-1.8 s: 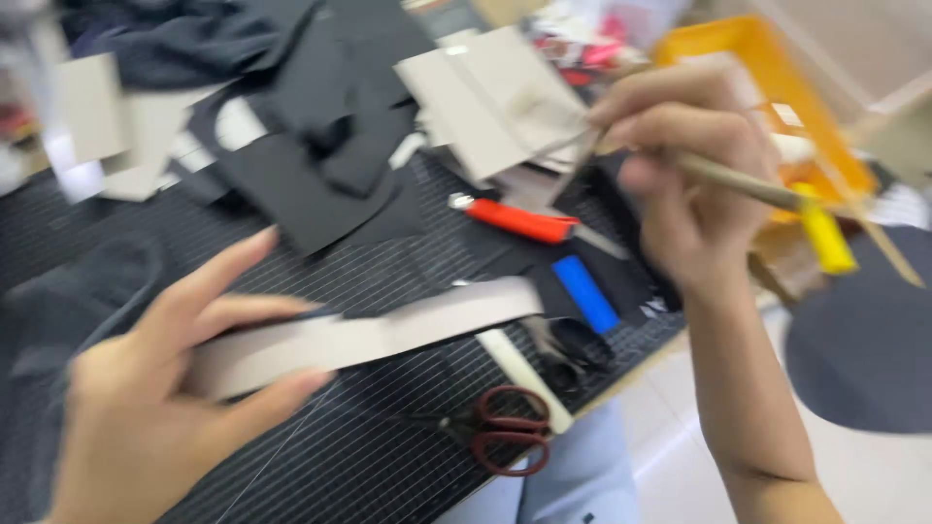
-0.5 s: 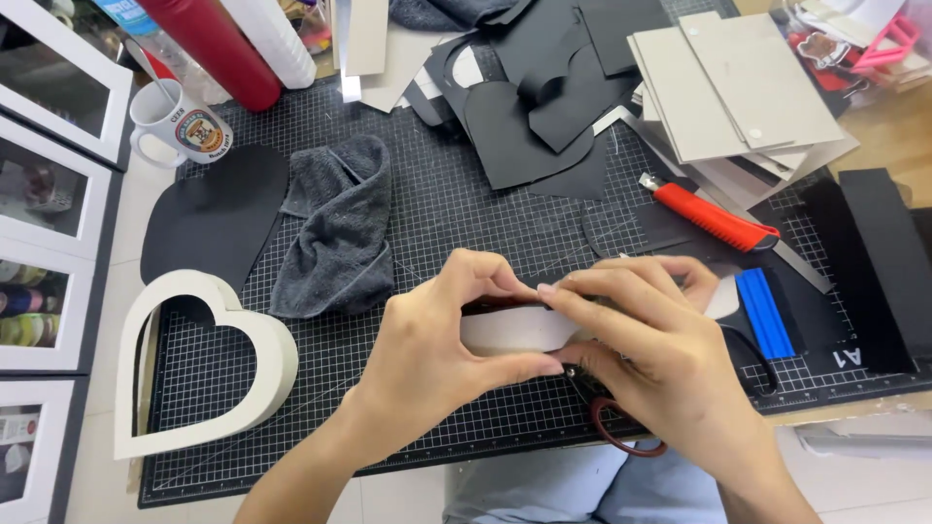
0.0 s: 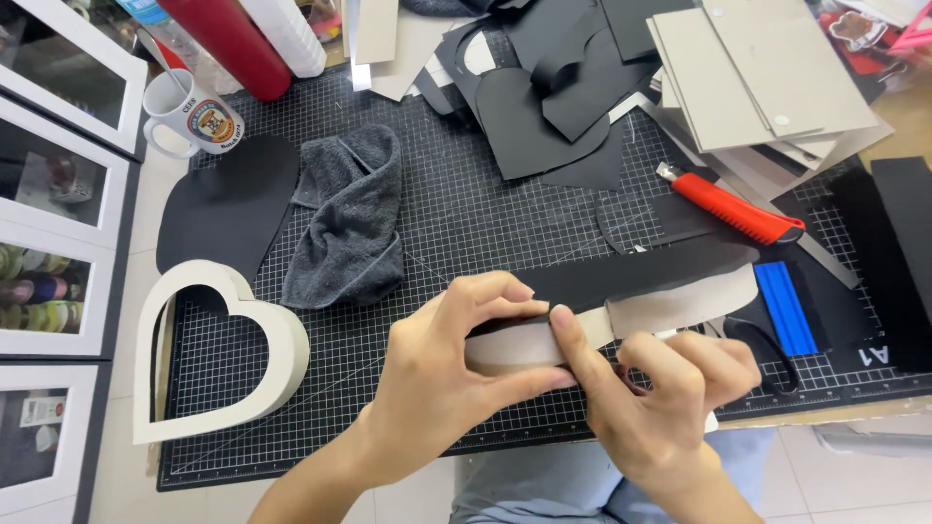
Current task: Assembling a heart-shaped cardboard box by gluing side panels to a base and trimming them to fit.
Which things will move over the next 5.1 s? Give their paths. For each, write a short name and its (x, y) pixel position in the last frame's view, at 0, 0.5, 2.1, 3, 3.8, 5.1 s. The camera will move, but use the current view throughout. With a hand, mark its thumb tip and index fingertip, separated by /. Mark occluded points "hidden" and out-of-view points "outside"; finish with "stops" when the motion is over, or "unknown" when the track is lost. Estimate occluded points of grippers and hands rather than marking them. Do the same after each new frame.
heart-shaped cardboard box with black lining: (612, 298) (597, 315) (512, 277) (456, 283) (570, 306) (614, 347)
white bone folder: (675, 345) (675, 345) (675, 345) (675, 345) hidden (680, 494)
left hand: (563, 380)/(518, 299) (558, 386)/(541, 355) (438, 343)/(414, 310) (408, 376)/(367, 350) (549, 397)/(495, 396) (586, 467)/(590, 478)
right hand: (601, 341)/(560, 323) (589, 365)/(559, 342) (732, 367)/(773, 364) (571, 360)/(591, 321) (689, 286)/(691, 274) (676, 500)/(676, 471)

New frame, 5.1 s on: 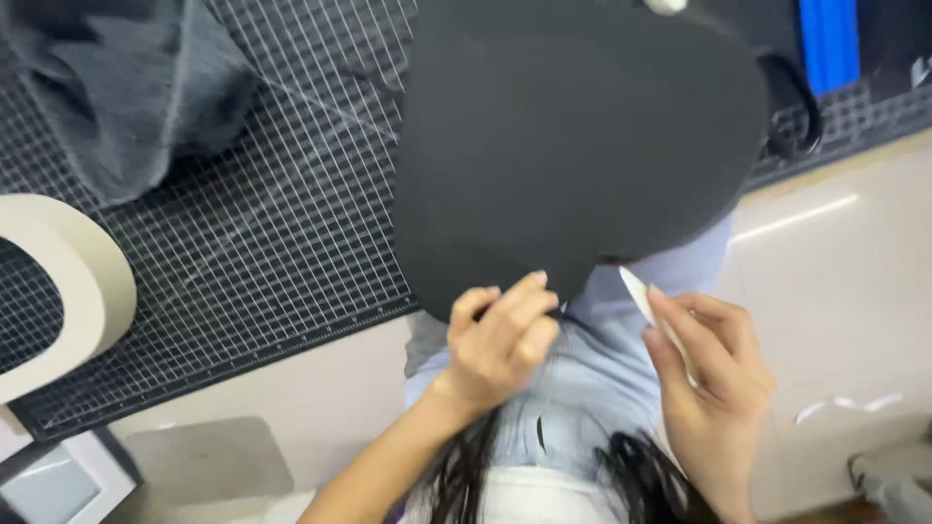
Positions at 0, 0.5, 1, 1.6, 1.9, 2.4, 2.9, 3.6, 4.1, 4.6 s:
heart-shaped cardboard box with black lining: (568, 146) (569, 156) (567, 151) (607, 106) (609, 94) (634, 75) (644, 75) (651, 96) (672, 96) (656, 86)
white bone folder: (658, 320) (633, 328) (619, 319) (637, 332) (666, 328) (690, 313) (715, 324) (729, 320) (732, 331) (732, 308)
left hand: (541, 327)/(548, 336) (528, 310)/(536, 324) (525, 306)/(533, 325) (551, 346)/(474, 385) (549, 341)/(481, 390) (553, 336)/(491, 416) (555, 330)/(493, 414) (573, 334)/(514, 409) (563, 344)/(506, 417) (558, 348)/(494, 425)
right hand: (654, 330)/(656, 298) (624, 326)/(617, 305) (610, 317)/(611, 299) (628, 312)/(613, 302) (651, 311)/(627, 296) (654, 280)/(627, 294) (678, 292)/(632, 292) (698, 285)/(662, 261) (685, 297)/(651, 272) (687, 272)/(663, 247)

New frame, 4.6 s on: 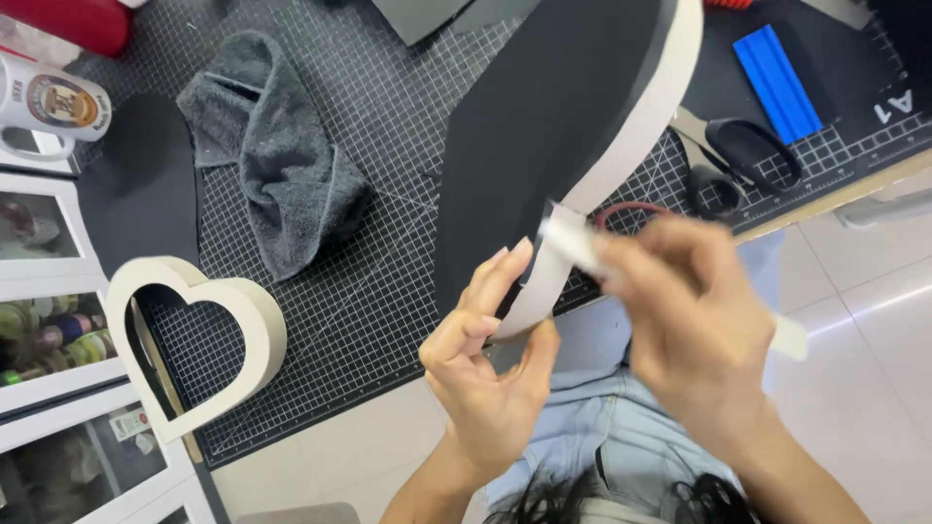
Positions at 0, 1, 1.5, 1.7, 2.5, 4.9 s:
heart-shaped cardboard box with black lining: (553, 153) (483, 169) (480, 165) (471, 161) (471, 176) outside
white bone folder: (670, 284) (679, 295) (680, 283) (697, 229) (679, 82) (679, 82)
left hand: (539, 309)/(489, 334) (504, 304)/(452, 333) (496, 301)/(434, 333) (496, 295)/(426, 276) (363, 283)/(238, 194) outside/(12, 140)
right hand: (635, 263)/(604, 244) (630, 261)/(590, 251) (609, 250)/(588, 227) (648, 196)/(634, 170) (650, 140)/(667, 129) unknown

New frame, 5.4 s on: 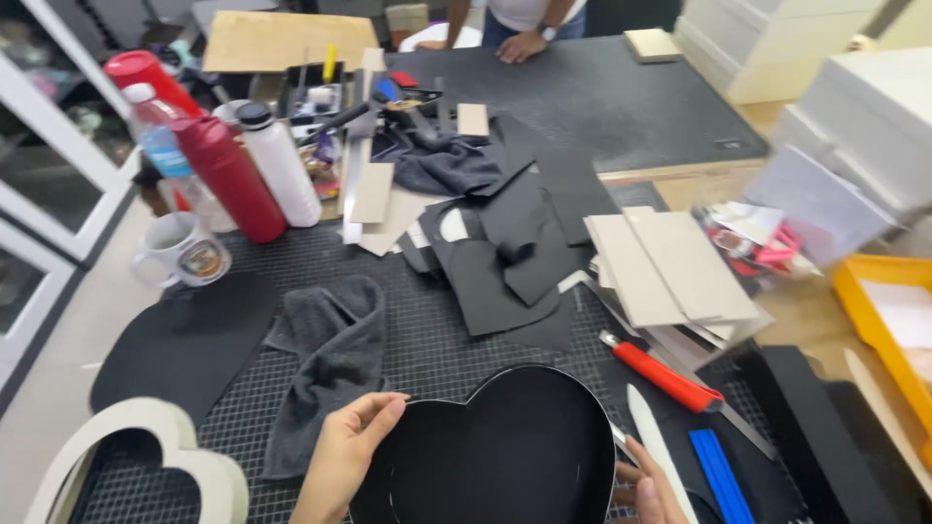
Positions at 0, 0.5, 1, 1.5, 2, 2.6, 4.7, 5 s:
heart-shaped cardboard box with black lining: (488, 458) (517, 475) (507, 468) (456, 404) (452, 397) (479, 402) (443, 436) (443, 436)
left hand: (400, 404)/(412, 400) (432, 416)/(442, 413) (420, 428)/(427, 396) (397, 448)/(375, 396) (400, 445)/(381, 399) (468, 457)/(440, 403) unknown
right hand: (651, 480)/(632, 443) (631, 509)/(636, 462) (646, 510)/(648, 469) outside/(662, 497) (623, 511)/(613, 478) (526, 429)/(500, 358) outside unknown

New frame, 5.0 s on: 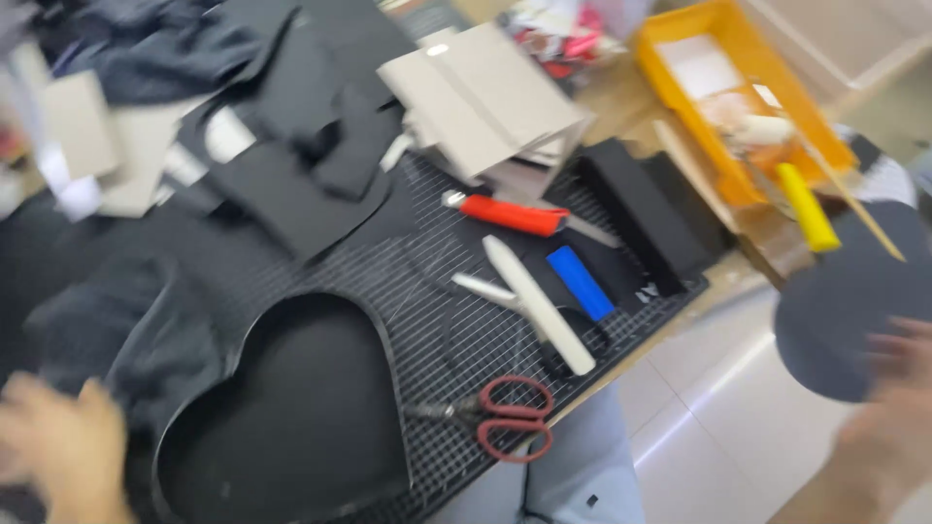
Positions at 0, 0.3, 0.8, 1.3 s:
heart-shaped cardboard box with black lining: (291, 422) (285, 428) (233, 481) (305, 448)
left hand: (96, 392)/(27, 391) (201, 440)/(153, 426) (96, 488)/(98, 463) (99, 475)/(106, 435)

